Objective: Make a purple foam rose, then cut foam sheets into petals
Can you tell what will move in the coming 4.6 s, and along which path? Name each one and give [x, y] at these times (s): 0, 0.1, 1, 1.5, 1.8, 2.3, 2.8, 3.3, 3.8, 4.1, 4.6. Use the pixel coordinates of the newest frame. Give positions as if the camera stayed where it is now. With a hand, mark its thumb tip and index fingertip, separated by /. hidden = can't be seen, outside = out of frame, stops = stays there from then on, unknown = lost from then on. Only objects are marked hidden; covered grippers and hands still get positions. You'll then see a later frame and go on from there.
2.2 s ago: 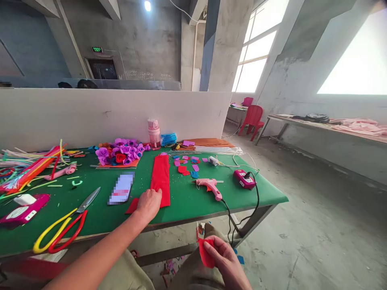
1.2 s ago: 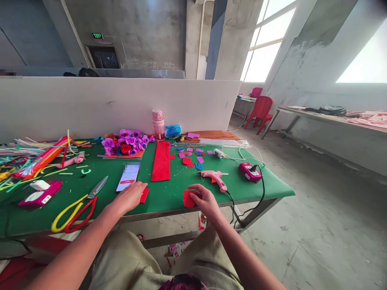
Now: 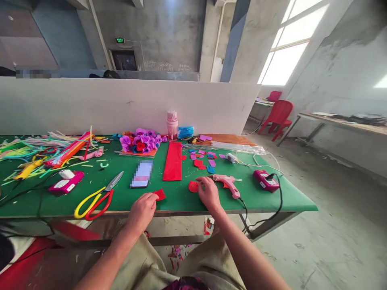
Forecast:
small red foam square: [160, 195] [170, 199] [182, 192] [184, 192] [184, 191] [185, 191] [197, 210] [187, 221] [189, 226] [183, 223] [180, 221]
left hand: [154, 202]/[161, 203] [162, 200]/[169, 201] [179, 190]/[178, 181] [178, 188]/[186, 180] [176, 186]/[183, 181] [184, 188]/[184, 186] [190, 216]/[188, 213] [183, 220]/[182, 222] [183, 223]/[183, 229] [180, 222]/[179, 225] [178, 221]/[177, 226]
right hand: [200, 183]/[195, 181] [197, 185]/[193, 185] [187, 192]/[187, 185] [191, 189]/[186, 186] [189, 191]/[185, 189] [191, 188]/[188, 186] [195, 208]/[192, 209] [197, 215]/[189, 222] [192, 217]/[188, 224] [206, 213]/[201, 221] [202, 217]/[196, 226]

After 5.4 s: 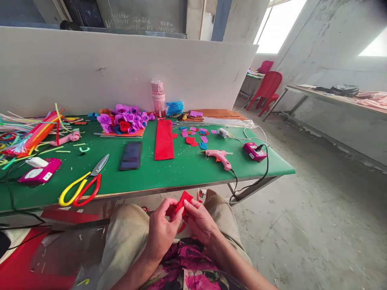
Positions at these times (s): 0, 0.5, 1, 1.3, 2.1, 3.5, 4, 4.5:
small red foam square: [184, 202] [186, 181] [175, 143] [174, 143] [176, 147] [178, 141] [179, 141] [176, 144]
left hand: [182, 210]/[181, 211] [178, 180]/[179, 184] [165, 130]/[167, 134] [169, 137]/[168, 140] [164, 136]/[166, 135] [180, 124]/[179, 121] [180, 131]/[186, 133] [200, 121]/[199, 120]
right hand: [185, 202]/[182, 204] [186, 177]/[183, 179] [179, 140]/[177, 142] [176, 143]/[175, 146] [174, 148]/[174, 150] [180, 144]/[178, 145] [180, 143]/[180, 145] [178, 147]/[178, 148]

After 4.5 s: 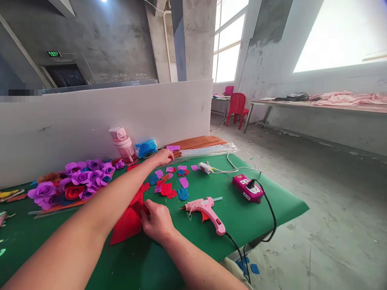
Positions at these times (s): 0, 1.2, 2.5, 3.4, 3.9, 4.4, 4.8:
small red foam square: [143, 209] [146, 205] outside outside outside outside outside
purple foam petal: hidden [126, 207] outside outside outside outside outside
left hand: [176, 161]/[176, 159] [123, 217]/[127, 209] outside outside outside outside outside
right hand: [146, 213]/[145, 216] [146, 209]/[145, 209] outside outside outside outside outside

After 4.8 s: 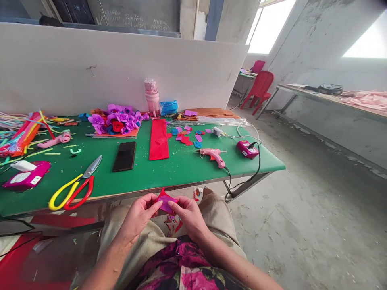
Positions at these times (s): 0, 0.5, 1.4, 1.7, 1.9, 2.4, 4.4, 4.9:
small red foam square: [165, 200] [166, 201] [176, 199] [176, 200] [177, 201] [176, 201] [200, 197] [205, 198]
purple foam petal: [166, 203] [167, 204] [174, 202] [175, 203] [176, 203] [175, 204] [199, 200] [204, 202]
left hand: [166, 201]/[164, 204] [166, 202]/[166, 203] [175, 204]/[174, 213] [174, 205]/[168, 216] [174, 205]/[170, 216] [176, 208]/[172, 217] unknown
right hand: [168, 201]/[169, 207] [169, 202]/[169, 208] [175, 199]/[173, 201] [175, 198]/[172, 201] [176, 198]/[173, 202] [175, 199]/[174, 203] [199, 194]/[200, 194] [205, 197]/[204, 196]

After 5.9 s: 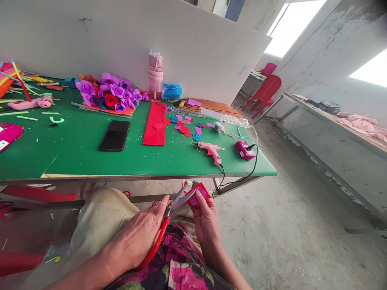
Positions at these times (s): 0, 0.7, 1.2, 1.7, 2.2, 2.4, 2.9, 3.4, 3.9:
small red foam square: [198, 194] [196, 194] [195, 195] [195, 195] [195, 195] [195, 195] [195, 195] [192, 198] [190, 198]
purple foam petal: [197, 197] [195, 198] [194, 198] [194, 198] [194, 198] [194, 198] [194, 198] [190, 201] [187, 202]
left hand: [159, 226]/[169, 201] [160, 227]/[171, 201] [158, 229]/[172, 202] [157, 230]/[172, 204] [158, 228]/[175, 206] [160, 228]/[175, 208] [162, 231]/[173, 220] [163, 230]/[173, 214] [162, 232]/[168, 224]
right hand: [198, 192]/[197, 192] [196, 194]/[194, 193] [195, 194]/[194, 192] [195, 194]/[194, 191] [195, 194]/[193, 190] [195, 194]/[193, 190] [195, 194]/[192, 192] [190, 195]/[188, 194] [187, 194]/[185, 192]

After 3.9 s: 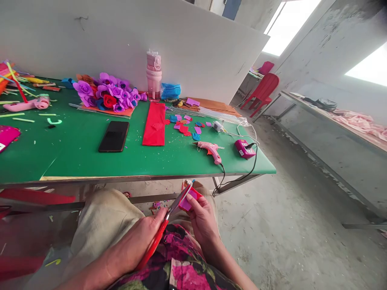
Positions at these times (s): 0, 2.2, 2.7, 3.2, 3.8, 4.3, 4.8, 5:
small red foam square: [191, 197] [184, 185] [184, 186] [183, 186] [182, 190] [181, 195] [176, 196] [167, 205]
purple foam petal: [188, 201] [183, 193] [182, 194] [182, 195] [183, 198] [183, 203] [179, 205] [170, 212]
scissors with red and yellow handles: [162, 223] [159, 209] [158, 211] [157, 212] [151, 222] [145, 230] [134, 220] [138, 207]
left hand: [164, 233]/[169, 224] [157, 218]/[167, 197] unknown
right hand: [188, 194]/[186, 192] [184, 181]/[180, 181] [184, 181]/[181, 181] [182, 182]/[179, 184] [181, 188]/[177, 189] [179, 194]/[178, 198] [172, 197]/[174, 201] [163, 210]/[163, 205]

